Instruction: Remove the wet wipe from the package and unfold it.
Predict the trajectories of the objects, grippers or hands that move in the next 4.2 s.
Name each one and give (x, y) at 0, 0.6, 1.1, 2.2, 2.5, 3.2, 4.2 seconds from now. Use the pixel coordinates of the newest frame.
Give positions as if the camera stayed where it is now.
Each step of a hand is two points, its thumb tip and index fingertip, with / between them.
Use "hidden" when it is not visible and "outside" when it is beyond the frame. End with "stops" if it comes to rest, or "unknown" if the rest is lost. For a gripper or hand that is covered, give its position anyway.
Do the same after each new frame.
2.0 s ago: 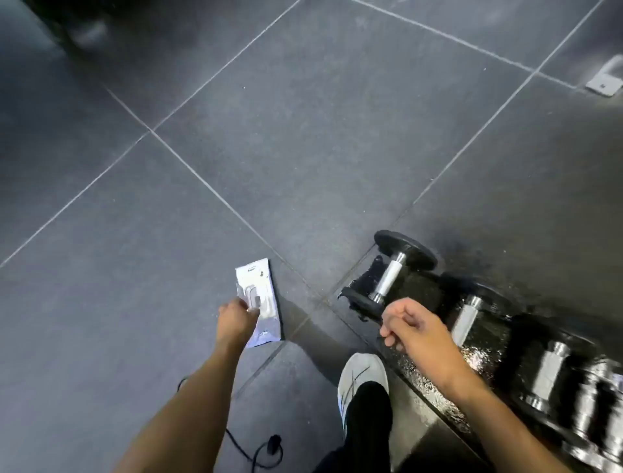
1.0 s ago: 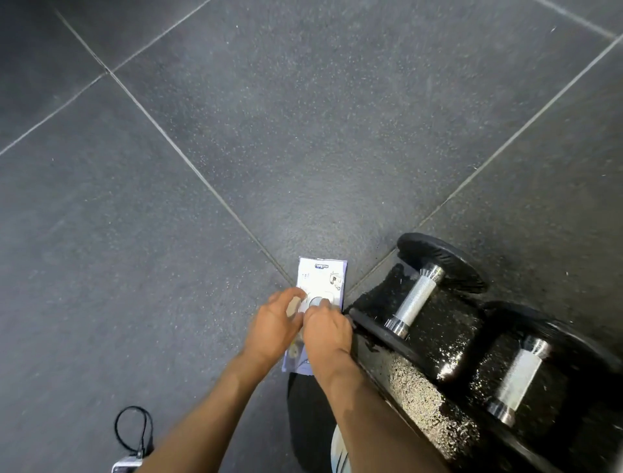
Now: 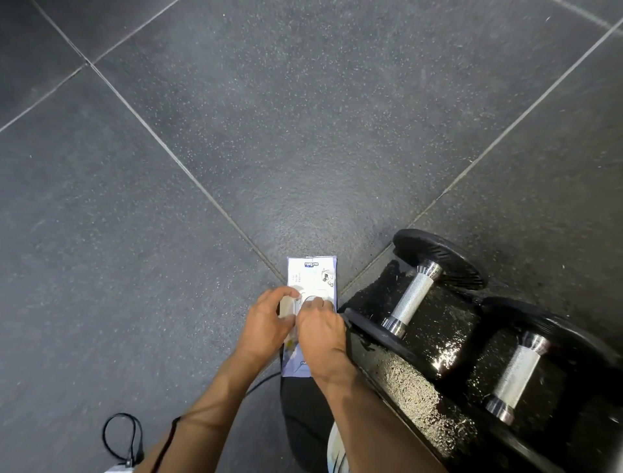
white and purple wet wipe package: (310, 311) (309, 307) (319, 323) stops
white wet wipe: hidden (305, 309) (370, 273) hidden hidden hidden hidden
left hand: (291, 319)/(297, 299) (285, 316)/(296, 297) (337, 248)/(365, 280) unknown
right hand: (305, 351)/(307, 335) (301, 322)/(310, 327) (388, 306)/(389, 306) unknown

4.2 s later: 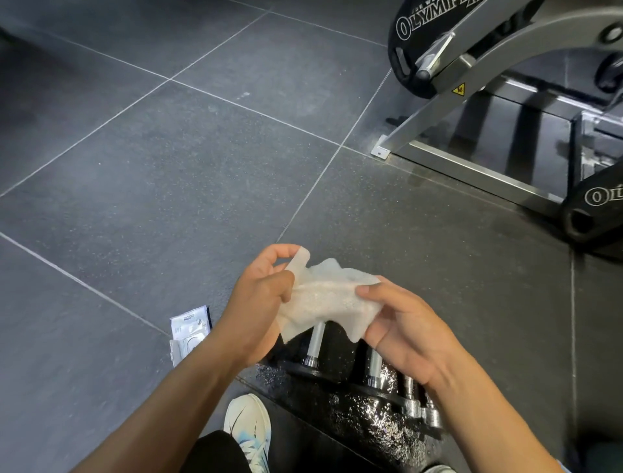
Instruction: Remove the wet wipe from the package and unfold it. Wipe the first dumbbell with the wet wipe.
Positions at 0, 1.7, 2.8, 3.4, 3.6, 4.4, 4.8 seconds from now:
white wet wipe: (326, 297) (360, 317) (381, 306) (471, 268) (507, 285) (519, 298) (481, 302)
black dumbbell with chrome handle: (251, 316) (251, 316) (279, 268) (459, 289) (489, 301) (489, 302) (491, 293)
left hand: (292, 299)/(311, 260) (312, 295)/(309, 303) (260, 291)/(261, 295) (414, 336)/(417, 342) (435, 347)/(435, 355) (444, 259)/(458, 302) (467, 289)/(418, 234)
right hand: (353, 296)/(341, 281) (369, 313)/(366, 299) (383, 296)/(385, 289) (497, 249)/(461, 242) (521, 251)/(497, 245) (531, 240)/(533, 264) (507, 238)/(492, 267)

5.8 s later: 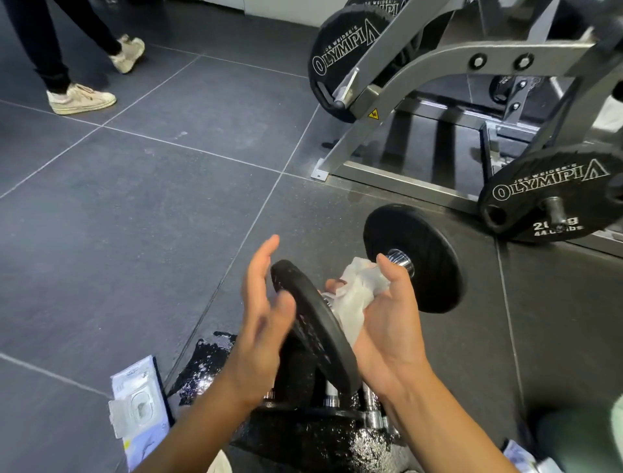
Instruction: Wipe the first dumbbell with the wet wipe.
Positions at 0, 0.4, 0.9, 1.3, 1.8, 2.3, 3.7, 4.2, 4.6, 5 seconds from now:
white wet wipe: (356, 295) (350, 289) (348, 290) (353, 292) (358, 293) (361, 289) (364, 288) (377, 281) (383, 286) (388, 289)
black dumbbell with chrome handle: (362, 289) (359, 283) (355, 284) (357, 287) (359, 287) (362, 288) (365, 294) (371, 291) (384, 300) (380, 307)
left hand: (302, 296)/(290, 239) (348, 359)/(291, 246) (322, 321)/(284, 247) (339, 353)/(299, 254) (348, 341)/(308, 261) (297, 288)/(307, 272) (271, 264)/(294, 268) (256, 271)/(265, 264) (363, 349)/(320, 281) (302, 282)/(361, 316)
right hand: (369, 252)/(343, 275) (366, 250)/(345, 267) (365, 250)/(345, 270) (370, 253)/(345, 277) (381, 248)/(359, 267) (370, 281)/(360, 271) (361, 273)/(361, 259) (387, 251)/(371, 244) (382, 244)/(384, 265) (387, 253)/(394, 279)

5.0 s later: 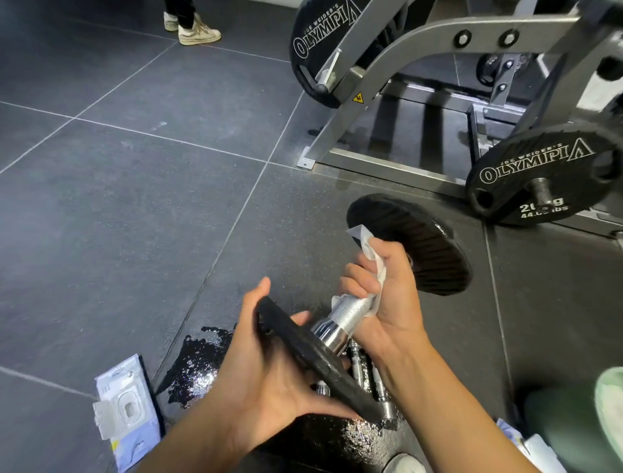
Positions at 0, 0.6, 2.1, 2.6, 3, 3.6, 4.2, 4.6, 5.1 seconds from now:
white wet wipe: (368, 278) (361, 281) (339, 299) (337, 297) (335, 297) (343, 289) (338, 290) stops
black dumbbell with chrome handle: (360, 297) (354, 301) (345, 297) (343, 296) (340, 290) (344, 284) stops
left hand: (276, 274)/(341, 307) (266, 285)/(328, 303) (275, 278)/(302, 289) (261, 266)/(314, 303) (239, 263)/(284, 269) (261, 266)/(307, 287) (344, 370)/(287, 248) (261, 270)/(293, 269) (297, 334)/(288, 258)
right hand: (366, 241)/(375, 267) (357, 244)/(373, 272) (333, 259)/(344, 275) (320, 265)/(328, 275) (318, 262)/(331, 263) (331, 256)/(339, 260) (327, 258)/(328, 260) (326, 262)/(324, 267) (329, 260)/(328, 269)

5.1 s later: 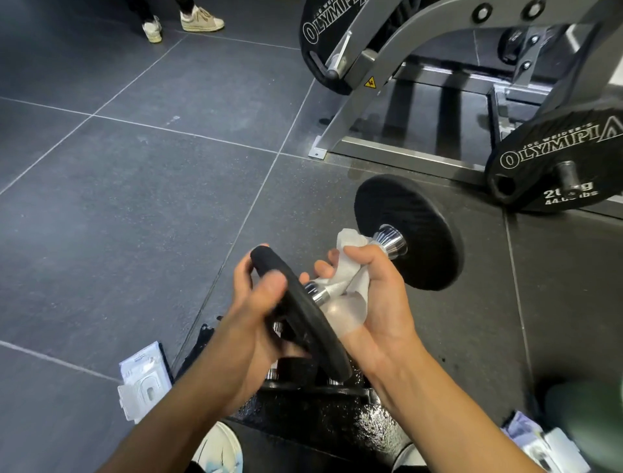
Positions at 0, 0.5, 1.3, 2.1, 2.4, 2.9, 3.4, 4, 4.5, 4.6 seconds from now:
white wet wipe: (347, 281) (344, 278) (351, 274) (355, 274) (353, 268) (362, 265) (368, 270) (365, 273) (352, 276) (347, 274)
black dumbbell with chrome handle: (350, 270) (346, 271) (348, 271) (349, 279) (352, 275) (364, 282) (366, 288) (364, 291) (357, 282) (354, 283)
left hand: (302, 320)/(295, 245) (299, 288)/(310, 258) (298, 299)/(252, 240) (258, 265)/(321, 294) (326, 342)/(295, 294) (282, 273)/(298, 296) (278, 281)/(351, 309) (278, 276)/(333, 304) (261, 269)/(258, 259) (268, 260)/(304, 279)
right hand: (337, 247)/(336, 257) (339, 249)/(332, 255) (358, 235)/(347, 248) (349, 251)/(365, 255) (340, 245)/(353, 237) (357, 227)/(362, 236) (367, 232)/(381, 251) (365, 232)/(380, 255) (342, 246)/(356, 256) (340, 250)/(352, 259)

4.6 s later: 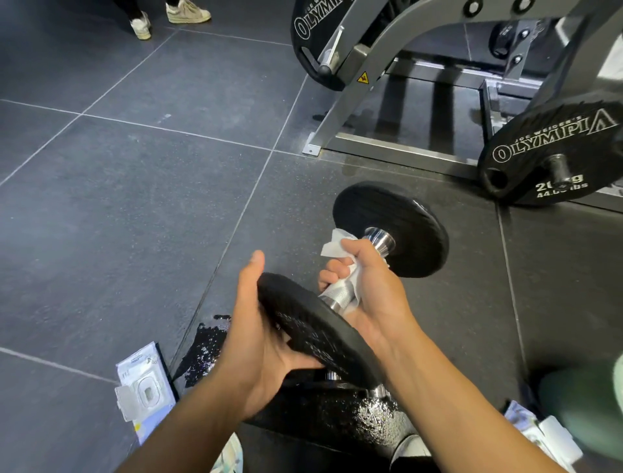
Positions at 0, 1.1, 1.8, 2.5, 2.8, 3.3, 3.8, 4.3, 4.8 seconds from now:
white wet wipe: (344, 269) (327, 274) (342, 259) (347, 263) (348, 259) (328, 271) (313, 251) (333, 276) (328, 289)
black dumbbell with chrome handle: (350, 278) (331, 271) (344, 266) (349, 288) (349, 269) (325, 255) (330, 257) (292, 267) (196, 318)
left hand: (264, 256)/(300, 275) (262, 257)/(263, 243) (277, 282)/(323, 293) (301, 333)/(295, 316) (316, 328)/(303, 294) (298, 309)/(278, 269) (306, 318)/(322, 310) (268, 316)/(261, 302) (186, 354)/(183, 351)
right hand: (336, 245)/(348, 254) (313, 249)/(319, 250) (329, 233)/(339, 233) (323, 245)/(340, 244) (343, 231)/(347, 222) (315, 294)/(315, 254) (316, 276)/(307, 242) (331, 276)/(315, 264) (318, 257)/(311, 272)

